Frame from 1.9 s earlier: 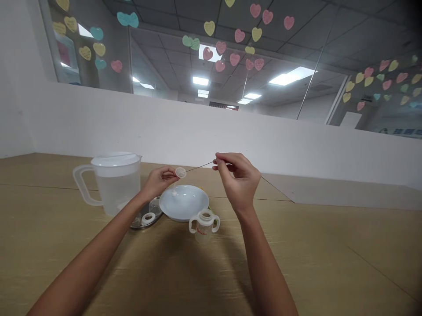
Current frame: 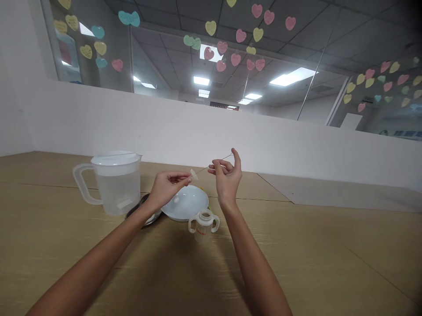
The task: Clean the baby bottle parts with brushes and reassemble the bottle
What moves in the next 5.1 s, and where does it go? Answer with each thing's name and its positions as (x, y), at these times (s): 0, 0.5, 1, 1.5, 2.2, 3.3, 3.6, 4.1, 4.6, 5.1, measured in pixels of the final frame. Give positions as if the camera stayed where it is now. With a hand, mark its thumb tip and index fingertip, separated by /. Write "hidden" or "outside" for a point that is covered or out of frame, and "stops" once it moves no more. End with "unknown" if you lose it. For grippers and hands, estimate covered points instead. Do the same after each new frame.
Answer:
thin wire straw brush: (211, 166) (202, 169) (198, 173) (206, 173) (235, 164) (220, 164) hidden (212, 169) (201, 173) (195, 177)
right hand: (217, 161)/(233, 149) (199, 169)/(211, 156) (205, 164)/(205, 159) (212, 166)/(212, 161) (266, 160)/(270, 158) (260, 150)/(257, 147) (246, 151)/(242, 147) (238, 158)/(237, 154) (221, 163)/(221, 161) (211, 165)/(210, 163)

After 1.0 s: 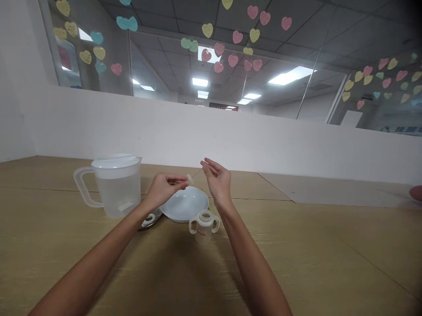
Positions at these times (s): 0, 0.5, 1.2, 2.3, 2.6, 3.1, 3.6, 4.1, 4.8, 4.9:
thin wire straw brush: (196, 174) (203, 173) (222, 165) hidden (208, 165) (203, 169) (194, 174) (190, 178) (196, 173) (196, 172)
right hand: (204, 165)/(204, 160) (211, 167)/(211, 161) (264, 159)/(269, 158) (257, 149)/(254, 146) (244, 151)/(240, 147) (236, 158)/(236, 154) (220, 164)/(220, 161) (210, 165)/(210, 163) (211, 164)/(214, 158) (216, 162)/(221, 155)

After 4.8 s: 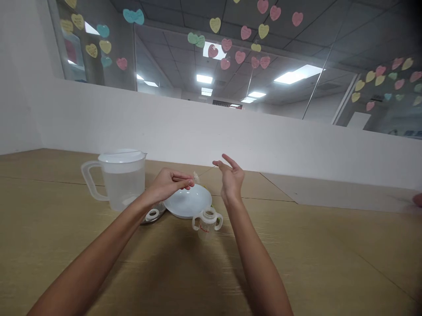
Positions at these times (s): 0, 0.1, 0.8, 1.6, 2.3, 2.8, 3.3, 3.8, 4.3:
thin wire straw brush: (210, 169) (212, 168) (227, 166) (196, 199) stops
weighted bottle straw with disc: (194, 179) (196, 180) (167, 169) (184, 188) (188, 198) (196, 190) (200, 179) (210, 189) (216, 191)
left hand: (196, 181)/(196, 182) (196, 183)/(197, 183) (174, 172)/(174, 169) (186, 189)/(186, 188) (184, 207)/(189, 209) (198, 193)/(199, 192) (200, 180)/(202, 174) (168, 175)/(171, 164) (152, 197)/(153, 189)
right hand: (218, 161)/(221, 156) (223, 160)/(227, 153) (250, 163)/(252, 162) (214, 187)/(212, 183) (223, 179)/(219, 176) (208, 177)/(206, 175) (196, 176)/(197, 168) (207, 188)/(205, 176) (214, 185)/(213, 174)

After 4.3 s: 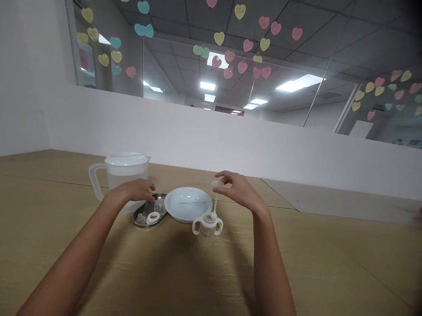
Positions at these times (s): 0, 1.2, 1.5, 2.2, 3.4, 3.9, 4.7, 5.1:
weighted bottle straw with disc: (216, 196) (216, 197) (214, 209) (209, 229) stops
clear silicone nipple: (141, 218) (141, 218) (141, 218) (141, 218) (204, 190) (203, 190) (193, 194) (197, 187)
white screw collar ring: (153, 218) (153, 218) (153, 218) (153, 218) (153, 218) (152, 217) (182, 193) (187, 187)
left hand: (154, 200)/(155, 192) (144, 213)/(144, 210) unknown
right hand: (214, 189)/(214, 179) (214, 191)/(213, 181) (211, 206)/(210, 195) (208, 224)/(215, 216) (202, 191)/(197, 192) (201, 192)/(198, 191) (192, 197)/(191, 194) (193, 186)/(190, 185)

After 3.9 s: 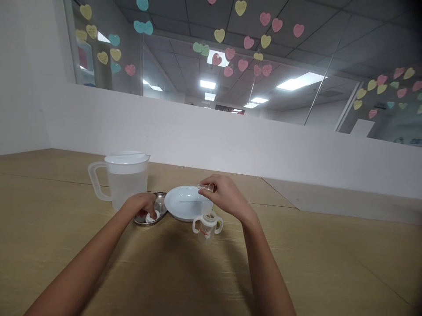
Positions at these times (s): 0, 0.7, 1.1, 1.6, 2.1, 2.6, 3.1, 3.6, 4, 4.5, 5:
clear silicone nipple: (203, 189) (193, 193) (197, 185) (197, 181) (187, 175) (186, 180) (195, 180) (196, 183) (206, 189) (201, 183) (202, 181)
white screw collar ring: (152, 216) (182, 192) (187, 186) (192, 179) (191, 175) (187, 179) (195, 179) (193, 184) (203, 191) (194, 185) (195, 181)
left hand: (154, 220)/(149, 215) (180, 192)/(186, 191) (191, 188)/(199, 188) (193, 180)/(200, 172) (197, 181)/(191, 164) (198, 182)/(193, 169) (197, 184)/(195, 169) (200, 190)/(205, 176) (210, 201)/(211, 184) (200, 192)/(203, 176) (202, 189)/(201, 175)
right hand: (201, 190)/(197, 189) (192, 195)/(190, 192) (193, 185)/(189, 183) (195, 182)/(190, 178) (202, 171)/(202, 166) (194, 177)/(191, 172) (190, 177)/(199, 183) (192, 179)/(197, 185) (205, 180)/(212, 199) (198, 181)/(204, 191) (202, 170)/(205, 189)

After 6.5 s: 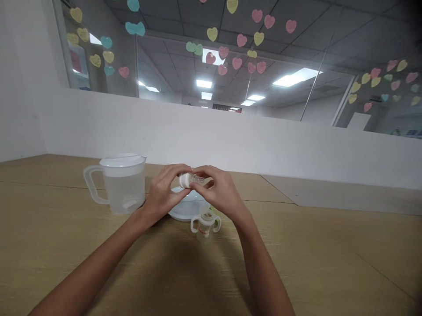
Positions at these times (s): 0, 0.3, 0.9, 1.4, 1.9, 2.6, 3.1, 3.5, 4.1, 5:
clear silicone nipple: (196, 180) (199, 181) (210, 199) (213, 200) (211, 202) (207, 202) (207, 205) stops
white screw collar ring: (186, 181) (189, 182) (207, 207) (210, 208) (209, 210) (206, 209) (207, 212) stops
left hand: (190, 184)/(191, 172) (196, 191)/(194, 171) (207, 230)/(208, 210) (210, 212)/(208, 209) (209, 216)/(209, 210) (208, 228)/(210, 209) (207, 232)/(209, 208) (207, 230)/(208, 206) (207, 231)/(206, 210) (206, 231)/(208, 209)
right hand: (194, 185)/(190, 176) (196, 183)/(193, 182) (215, 203)/(207, 204) (217, 203)/(210, 205) (216, 205)/(208, 206) (211, 205)/(203, 205) (212, 208)/(205, 208) (207, 210)/(205, 207) (200, 205)/(205, 207) (201, 205)/(209, 198)

